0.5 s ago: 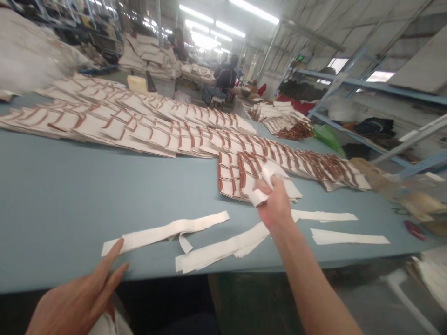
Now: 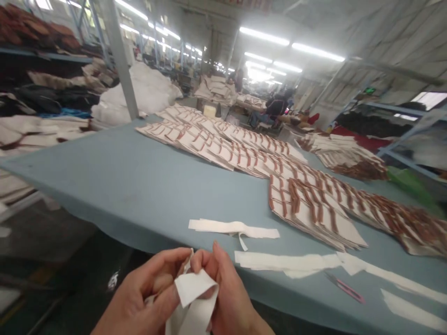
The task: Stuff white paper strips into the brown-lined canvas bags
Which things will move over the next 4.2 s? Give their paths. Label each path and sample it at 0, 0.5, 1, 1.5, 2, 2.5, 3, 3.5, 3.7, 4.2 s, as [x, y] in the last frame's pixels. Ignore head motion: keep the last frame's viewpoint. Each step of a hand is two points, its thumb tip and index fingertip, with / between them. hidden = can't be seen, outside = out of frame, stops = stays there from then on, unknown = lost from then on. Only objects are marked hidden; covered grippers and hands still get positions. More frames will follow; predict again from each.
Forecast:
brown-lined canvas bag: hidden outside outside outside outside outside outside outside outside [129, 237]
white paper strip: [197, 300] outside outside [182, 309] outside outside outside outside [204, 292] [230, 191]
white paper strip: hidden hidden hidden hidden hidden hidden hidden outside [162, 280] [177, 197]
right hand: [215, 240]/[199, 274] [170, 294]/[163, 313] [170, 309]/[181, 329] [187, 302]/[191, 327] [182, 327]/outside [185, 317]/outside [182, 322]/outside [172, 332]/outside [230, 269]/[215, 274] [235, 180]/[230, 196]

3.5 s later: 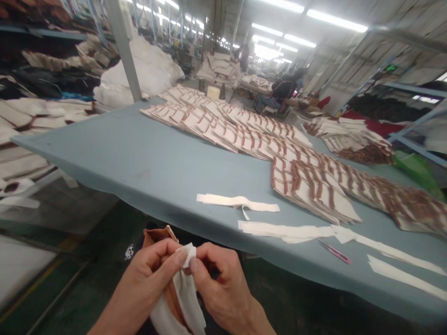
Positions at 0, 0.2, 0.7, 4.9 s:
brown-lined canvas bag: [168, 302] [165, 280] [144, 206] [170, 270]
white paper strip: [189, 288] [215, 233] [236, 159] [198, 275]
white paper strip: [183, 281] [178, 231] [186, 169] [154, 169]
left hand: [190, 251]/[182, 270] [160, 212]/[157, 230] [155, 165]/[149, 162] [197, 286]/[193, 305]
right hand: [190, 262]/[187, 278] [236, 217]/[224, 223] [241, 148]/[236, 165] [203, 255]/[193, 275]

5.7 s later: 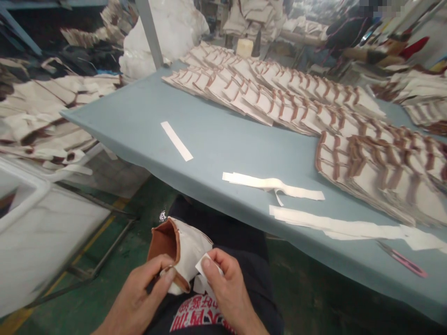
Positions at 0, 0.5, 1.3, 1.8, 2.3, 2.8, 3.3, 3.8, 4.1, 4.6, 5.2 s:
brown-lined canvas bag: [182, 254] [205, 261] [203, 276] [203, 267] [202, 262] [199, 259] [199, 259] [203, 266] [213, 274] [218, 284] [224, 322]
white paper strip: [204, 275] [240, 258] [239, 264] [236, 261] [233, 259] [230, 259] [229, 253] [226, 281] [218, 290] [215, 299] [206, 313]
left hand: [180, 269]/[181, 288] [205, 238]/[210, 246] [214, 245]/[228, 255] [213, 239]/[217, 265] [212, 235]/[214, 260] [210, 238]/[220, 253] [204, 240]/[215, 252] [207, 263]/[215, 266] [201, 254]/[205, 270] [208, 273]/[199, 288] [202, 273]/[199, 291]
right hand: [203, 255]/[200, 274] [235, 248]/[225, 257] [223, 253]/[221, 262] [216, 252]/[216, 259] [217, 244]/[214, 252] [220, 237]/[219, 249] [209, 245]/[223, 249] [197, 257]/[220, 262] [191, 264]/[212, 260] [215, 279]/[222, 276] [222, 282]/[226, 244]

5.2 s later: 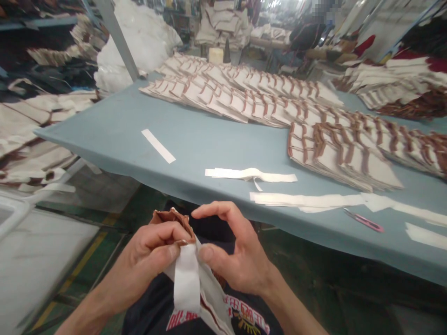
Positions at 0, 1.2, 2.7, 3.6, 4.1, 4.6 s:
brown-lined canvas bag: [199, 279] [195, 252] [204, 268] [213, 266] [205, 266] [175, 259]
white paper strip: [186, 279] [183, 276] [186, 291] [189, 285] hidden hidden
left hand: [182, 248]/[181, 264] [178, 239]/[191, 255] [193, 250]/[173, 274] [208, 248]/[177, 256] [196, 301]/[174, 316] unknown
right hand: [194, 246]/[198, 219] [193, 247]/[198, 248] [203, 261]/[204, 274] [202, 236]/[216, 258] [215, 253]/[215, 258] [202, 236]/[208, 249]

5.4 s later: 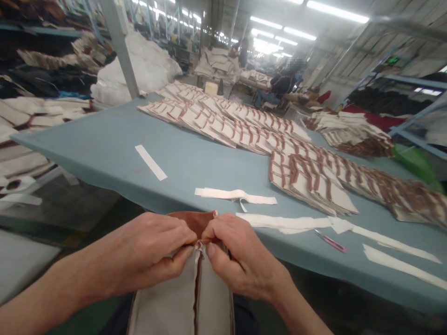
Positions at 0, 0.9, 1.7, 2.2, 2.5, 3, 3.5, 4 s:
brown-lined canvas bag: [185, 288] [200, 274] [186, 280] [178, 286] [178, 286] [183, 284] [187, 283] [191, 277]
left hand: [184, 239]/[185, 259] [204, 240]/[191, 254] [194, 241]/[183, 263] [188, 241]/[176, 258] [189, 238]/[177, 255] [185, 246]/[178, 262] [194, 238]/[185, 256] [187, 243]/[185, 249]
right hand: [212, 246]/[210, 259] [208, 239]/[219, 247] [205, 246]/[211, 253] [202, 243]/[201, 252] [198, 242]/[202, 250] [203, 245]/[207, 255] [202, 253]/[211, 256] [202, 245]/[218, 251]

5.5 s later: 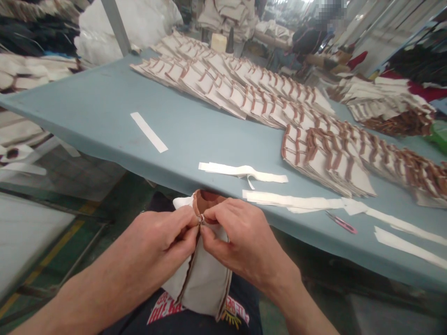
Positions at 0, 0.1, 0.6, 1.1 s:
white paper strip: [183, 202] [183, 203] [186, 202] [193, 206]
left hand: [186, 228]/[185, 247] [188, 229]/[184, 247] [189, 227]/[186, 236] [193, 227]/[183, 236]

